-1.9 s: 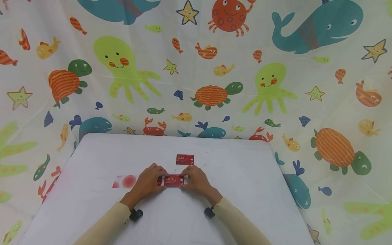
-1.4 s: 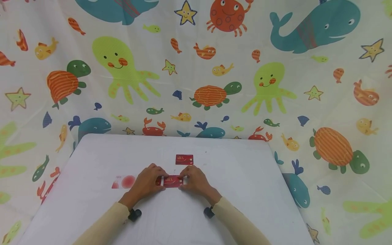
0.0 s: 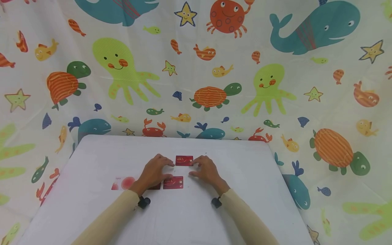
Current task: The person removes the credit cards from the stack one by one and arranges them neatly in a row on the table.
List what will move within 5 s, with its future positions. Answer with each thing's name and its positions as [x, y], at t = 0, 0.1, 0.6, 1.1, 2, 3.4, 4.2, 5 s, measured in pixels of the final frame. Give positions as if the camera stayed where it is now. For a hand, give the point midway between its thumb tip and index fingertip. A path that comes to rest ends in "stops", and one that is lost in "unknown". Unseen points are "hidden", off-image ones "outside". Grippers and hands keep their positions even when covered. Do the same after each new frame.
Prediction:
red VIP card: [184, 161] [184, 161] [184, 161] [184, 160] [184, 160] [186, 161] [188, 164] [190, 170]
left hand: [170, 172] [170, 171] [173, 166] [174, 163] [175, 162] [177, 163] [178, 166] [180, 171]

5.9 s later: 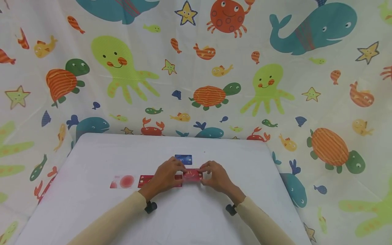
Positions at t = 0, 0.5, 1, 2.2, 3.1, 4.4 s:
left hand: [182, 177] [184, 180] [184, 181] [185, 183] [183, 180] [175, 175]

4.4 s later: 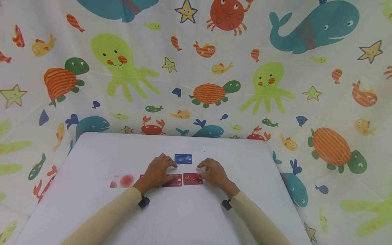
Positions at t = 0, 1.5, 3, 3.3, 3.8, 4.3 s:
left hand: [174, 173] [174, 162] [177, 162] [177, 162] [177, 164] [178, 165]
right hand: [193, 172] [187, 162] [184, 162] [184, 163] [184, 164] [186, 165]

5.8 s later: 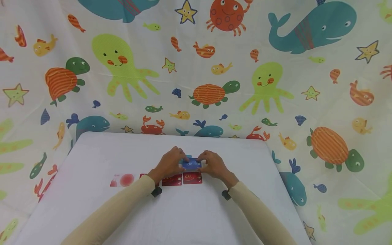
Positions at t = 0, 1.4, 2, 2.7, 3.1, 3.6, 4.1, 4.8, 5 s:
dark blue VIP card: [192, 165] [198, 168] [201, 169] [204, 171] [206, 172] [207, 173] [209, 173] [212, 175] [212, 176]
left hand: [184, 166] [191, 170] [194, 171] [197, 173] [198, 174] [200, 175] [202, 175] [205, 178] [206, 178]
right hand: [193, 166] [199, 170] [203, 172] [205, 174] [207, 175] [209, 176] [211, 177] [213, 178] [214, 178]

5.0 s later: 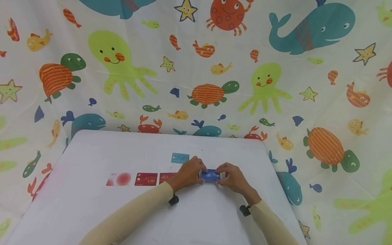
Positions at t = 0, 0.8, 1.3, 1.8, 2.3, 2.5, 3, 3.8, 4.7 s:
left hand: [204, 178] [203, 180] [203, 179] [203, 178] [203, 178] [202, 178] [197, 176] [188, 173] [179, 171]
right hand: [212, 178] [211, 179] [211, 178] [211, 178] [211, 178] [211, 177] [208, 173] [202, 171] [198, 170]

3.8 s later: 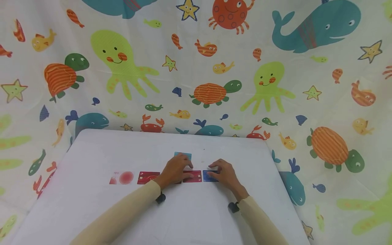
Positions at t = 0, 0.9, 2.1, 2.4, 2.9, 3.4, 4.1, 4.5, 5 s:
left hand: [190, 172] [181, 170] [173, 165] [173, 163] [176, 161] [177, 161] [176, 163] stops
right hand: [204, 170] [200, 169] [193, 166] [191, 165] [188, 162] [186, 160] stops

